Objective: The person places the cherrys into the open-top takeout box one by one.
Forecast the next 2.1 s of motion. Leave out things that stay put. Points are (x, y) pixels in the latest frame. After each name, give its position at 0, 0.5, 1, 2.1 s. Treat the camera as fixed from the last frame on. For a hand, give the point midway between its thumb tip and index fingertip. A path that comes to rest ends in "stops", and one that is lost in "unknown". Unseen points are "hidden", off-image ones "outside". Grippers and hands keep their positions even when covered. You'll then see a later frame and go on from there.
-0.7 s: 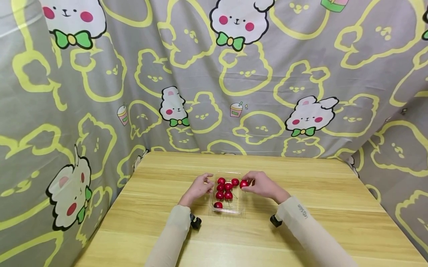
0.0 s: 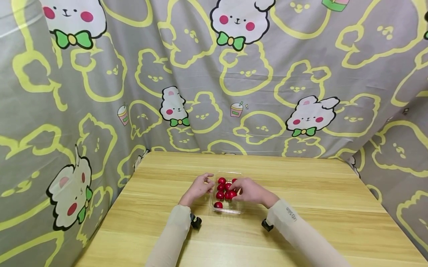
red cherry: (232, 194) (230, 200) (229, 203) (227, 205)
right hand: (231, 197) (229, 204) stops

